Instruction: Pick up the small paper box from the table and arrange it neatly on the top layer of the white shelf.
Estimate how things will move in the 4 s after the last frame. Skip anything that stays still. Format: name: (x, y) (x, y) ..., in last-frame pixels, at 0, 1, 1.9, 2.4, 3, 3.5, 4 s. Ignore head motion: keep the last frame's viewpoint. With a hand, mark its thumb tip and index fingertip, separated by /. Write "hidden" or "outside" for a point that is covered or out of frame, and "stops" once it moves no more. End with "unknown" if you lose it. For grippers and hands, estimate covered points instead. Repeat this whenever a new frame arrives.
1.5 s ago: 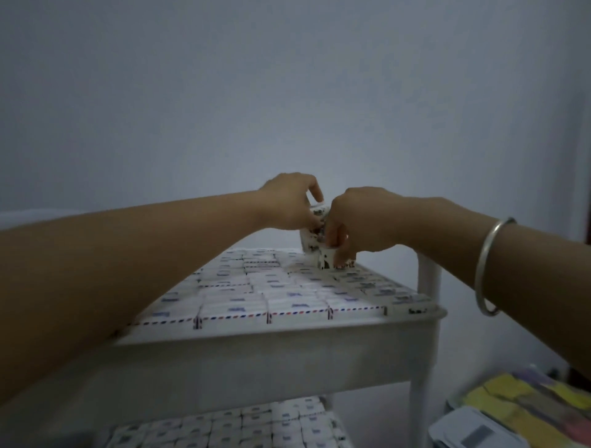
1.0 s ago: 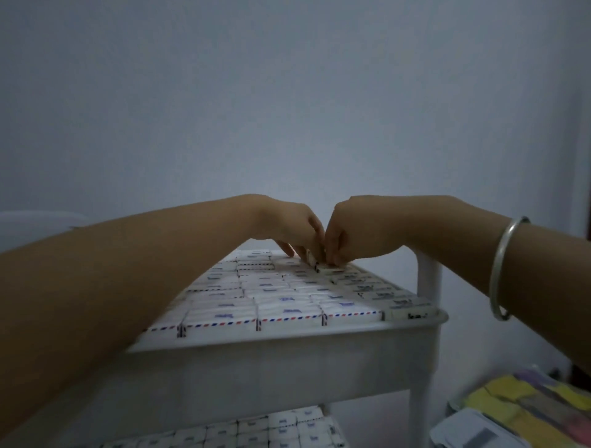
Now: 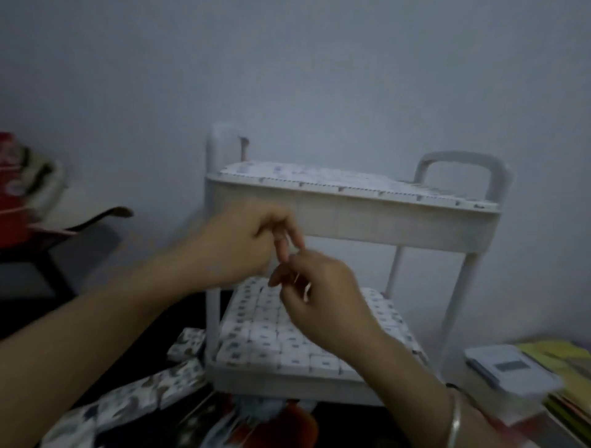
small brown-patterned paper box: (127, 404) (124, 406) (173, 396) (357, 238) (373, 138) (392, 156) (396, 157)
small brown-patterned paper box: (180, 381) (170, 403) (240, 396) (453, 204) (420, 155) (409, 173) hidden
left hand: (255, 240)/(300, 248) (120, 404)/(127, 383) (179, 366)/(203, 338) (348, 240)/(362, 222) (369, 108)/(360, 117) (408, 141)/(387, 148) (393, 154)/(387, 148)
right hand: (285, 281)/(269, 280) (169, 417)/(183, 366) (243, 384)/(236, 350) (435, 216)/(440, 165) (416, 150)/(412, 140) (404, 178)/(400, 175) (407, 172)/(403, 172)

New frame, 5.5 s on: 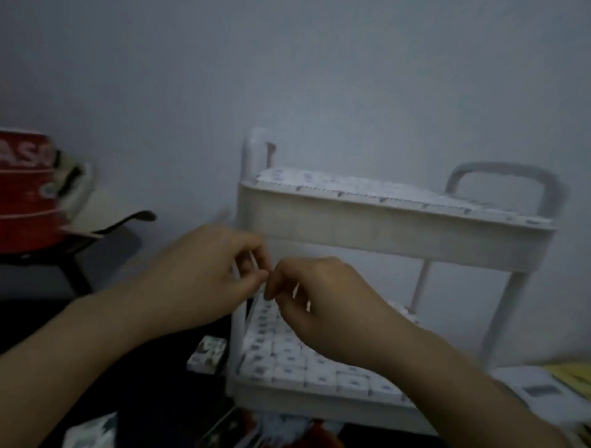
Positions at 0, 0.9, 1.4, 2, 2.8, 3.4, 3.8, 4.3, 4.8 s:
small paper box with blue flower print: (90, 433) (94, 447) (104, 410) (282, 324) (434, 141) (416, 144) (417, 166) (430, 159) (440, 182)
small brown-patterned paper box: (207, 355) (185, 366) (169, 375) (355, 331) (512, 153) (437, 176) (434, 187) (439, 190) hidden
left hand: (268, 277)/(268, 280) (100, 447)/(103, 424) (110, 417)/(124, 377) (272, 324)/(298, 291) (427, 153)/(429, 139) (411, 139)/(412, 130) (418, 156)/(420, 157) (432, 154)/(441, 151) (441, 181)/(436, 177)
right hand: (275, 290)/(257, 292) (176, 368)/(202, 331) (148, 380)/(169, 350) (357, 302)/(351, 306) (503, 147)/(510, 132) (442, 166)/(434, 160) (433, 184)/(418, 175) (441, 181)/(436, 183) (454, 154)/(441, 149)

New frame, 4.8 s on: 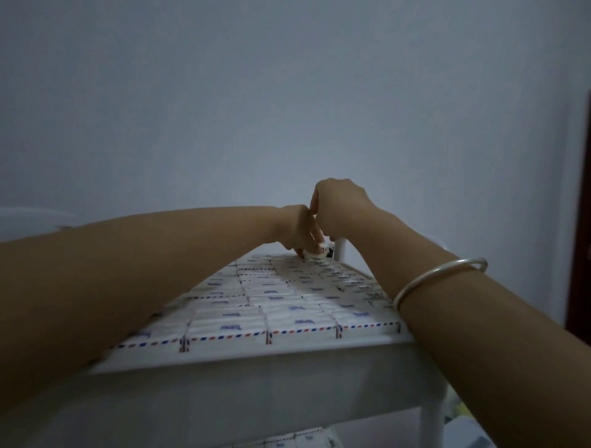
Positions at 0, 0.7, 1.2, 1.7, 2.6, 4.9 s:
small paper box with lettering and brown drawings: hidden hidden hidden hidden outside (308, 254)
small paper box with black and purple drawing: hidden hidden hidden hidden outside (269, 272)
left hand: (324, 248)/(320, 242) (194, 231)/(225, 253) unknown
right hand: (329, 217)/(316, 211) (275, 217)/(254, 214) unknown

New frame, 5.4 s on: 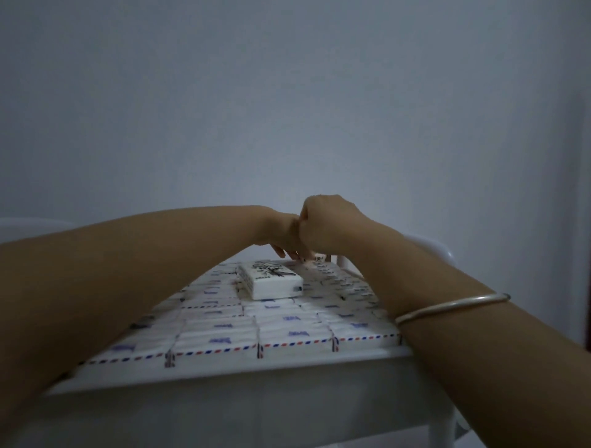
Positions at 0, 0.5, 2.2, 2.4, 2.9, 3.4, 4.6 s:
small paper box with black and purple drawing: (272, 279) (277, 279) (354, 270) (353, 270) hidden hidden hidden
right hand: (302, 217)/(310, 230) (263, 255)/(267, 271) (332, 243)/(343, 234) (345, 250)/(348, 238) (357, 249)/(342, 241) (310, 221)/(299, 224) unknown

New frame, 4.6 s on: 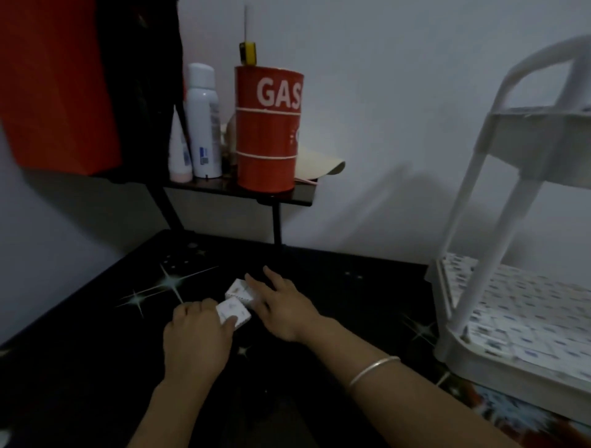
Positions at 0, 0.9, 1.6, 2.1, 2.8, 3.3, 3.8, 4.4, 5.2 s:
small white paper box with striped edge: (232, 313) (386, 329) outside hidden hidden hidden outside outside outside
small white paper box with striped edge: (242, 291) (455, 367) outside outside outside outside hidden hidden hidden
left hand: (234, 311)/(218, 305) (382, 334)/(377, 305) outside outside outside outside outside outside outside
right hand: (251, 301)/(247, 274) (435, 363)/(417, 337) outside outside outside outside outside outside outside

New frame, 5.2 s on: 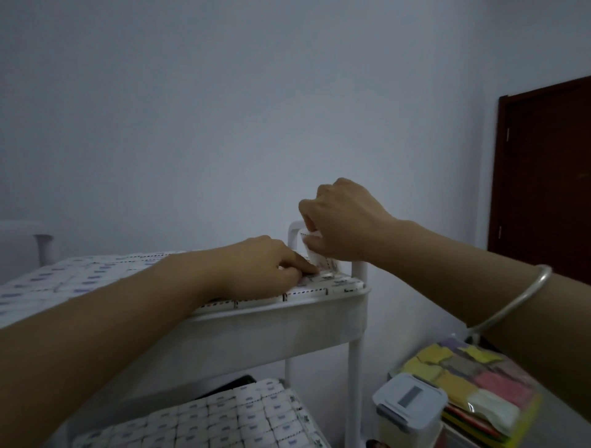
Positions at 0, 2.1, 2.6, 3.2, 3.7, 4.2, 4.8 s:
small white paper box with striped edge: (319, 256) (321, 234) (322, 254) hidden hidden hidden hidden
white two-tier shelf: (199, 360) (199, 360) (199, 360) (199, 360) (202, 366) (189, 355) (187, 330)
right hand: (299, 227)/(306, 218) (318, 227)/(314, 207) (318, 254)/(306, 227) (309, 244)/(284, 228) outside outside/(297, 433) outside/(271, 395)

